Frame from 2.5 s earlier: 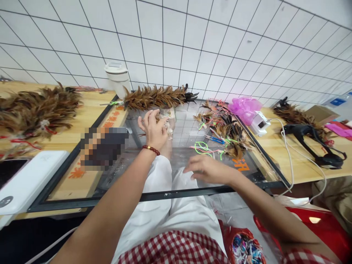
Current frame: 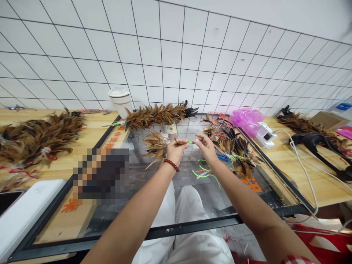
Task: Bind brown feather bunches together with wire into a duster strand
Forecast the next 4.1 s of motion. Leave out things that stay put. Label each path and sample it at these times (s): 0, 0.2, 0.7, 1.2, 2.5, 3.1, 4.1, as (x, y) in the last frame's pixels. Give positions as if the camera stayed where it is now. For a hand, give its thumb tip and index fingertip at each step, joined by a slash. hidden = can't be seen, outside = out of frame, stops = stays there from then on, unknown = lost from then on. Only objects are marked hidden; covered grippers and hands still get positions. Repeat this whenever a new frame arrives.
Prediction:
left hand: (192, 143)/(186, 142) (192, 144)/(185, 136) (193, 141)/(189, 144) (189, 140)/(184, 141) (190, 146)/(193, 141) (186, 144)/(188, 145) (189, 144)/(189, 148)
right hand: (195, 140)/(196, 138) (194, 140)/(195, 142) (194, 140)/(193, 143) (192, 146)/(192, 148) (194, 143)/(191, 143) (192, 145)/(191, 148) (192, 145)/(190, 145)

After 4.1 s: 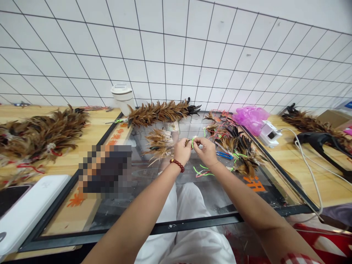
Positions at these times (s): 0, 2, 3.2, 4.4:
small brown feather bunch: (187, 143) (157, 133) hidden hidden
neon green string: (194, 140) (200, 143) (203, 160) hidden
small brown feather bunch: hidden hidden (231, 143) (190, 150)
left hand: (191, 141)/(191, 146) (158, 131)/(155, 124) (190, 151)/(194, 142) (193, 142)/(193, 143)
right hand: (194, 143)/(192, 143) (202, 139)/(203, 140) (229, 148)/(234, 151) (199, 148)/(197, 142)

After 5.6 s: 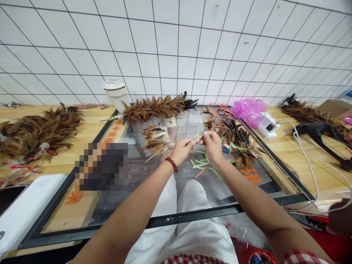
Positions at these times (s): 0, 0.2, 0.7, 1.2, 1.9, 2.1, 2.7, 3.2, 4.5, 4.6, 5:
small brown feather bunch: (190, 144) (186, 144) (187, 146) (191, 147) (184, 139) (186, 141) (183, 140) (185, 140) (162, 134) stops
neon green string: (199, 137) (194, 135) (191, 140) (197, 141) (198, 137) (193, 140) (194, 144) (193, 140) (204, 145) (194, 155) (185, 167)
left hand: (197, 141)/(196, 146) (192, 137)/(192, 142) (191, 137)/(191, 143) (194, 143)/(193, 150) (188, 135)/(188, 141) (191, 135)/(190, 140) (187, 133)/(188, 138) (189, 135)/(190, 140) (170, 131)/(171, 135) (160, 132)/(161, 136) (165, 137)/(165, 133)
right hand: (204, 131)/(205, 136) (199, 136)/(200, 141) (196, 140)/(194, 142) (198, 141)/(198, 142) (203, 137)/(203, 139) (198, 141)/(198, 143) (198, 138)/(198, 139) (195, 139)/(194, 141) (204, 139)/(206, 139) (196, 152)/(198, 150) (186, 165)/(186, 163)

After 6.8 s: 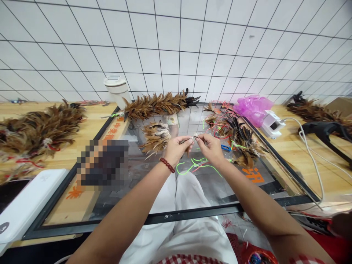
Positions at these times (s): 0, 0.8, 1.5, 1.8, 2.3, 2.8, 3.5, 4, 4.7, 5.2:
dark brown feather bunch with white tie: (189, 142) (185, 135) (190, 154) (193, 154) (191, 151) (190, 151) (188, 149) (191, 151) stops
left hand: (195, 141)/(193, 138) (183, 134)/(188, 133) (196, 145)/(194, 145) (199, 146)/(195, 146) (194, 143)/(191, 142) (194, 144)/(194, 143) (193, 138)/(192, 141) (195, 141)/(195, 148) (196, 141)/(194, 144) (194, 141)/(194, 143)

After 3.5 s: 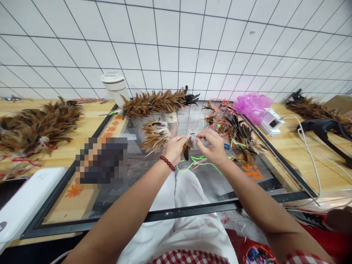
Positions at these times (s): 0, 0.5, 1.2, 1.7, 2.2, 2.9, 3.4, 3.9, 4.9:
tangle of red string: hidden hidden hidden hidden (226, 107) (226, 107) (226, 107) (227, 102) outside
left hand: (193, 136)/(192, 138) (195, 139)/(194, 145) (195, 138)/(193, 142) (193, 139)/(193, 140) (184, 133)/(184, 135) (191, 142)/(194, 143) (189, 145)/(190, 148) (189, 147)/(190, 151) (192, 49)/(182, 44)
right hand: (198, 139)/(195, 138) (195, 139)/(194, 141) (195, 138)/(196, 140) (195, 139)/(194, 140) (196, 140)/(195, 141) (194, 141)/(194, 142) (195, 141)/(194, 142) (231, 101)/(230, 102) outside/(217, 16)

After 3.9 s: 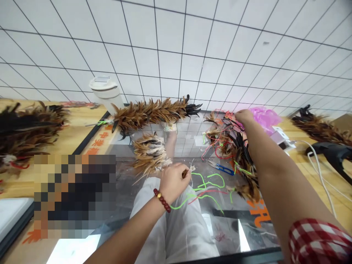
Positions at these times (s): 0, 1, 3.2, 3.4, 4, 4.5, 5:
tangle of red string: (233, 118) hidden hidden hidden (10, 139) (10, 139) hidden
single red string: (221, 149) (221, 149) (221, 149) (221, 149) (224, 148) (270, 130) (305, 138)
left hand: (188, 173)/(189, 177) (203, 92)/(187, 70) unknown

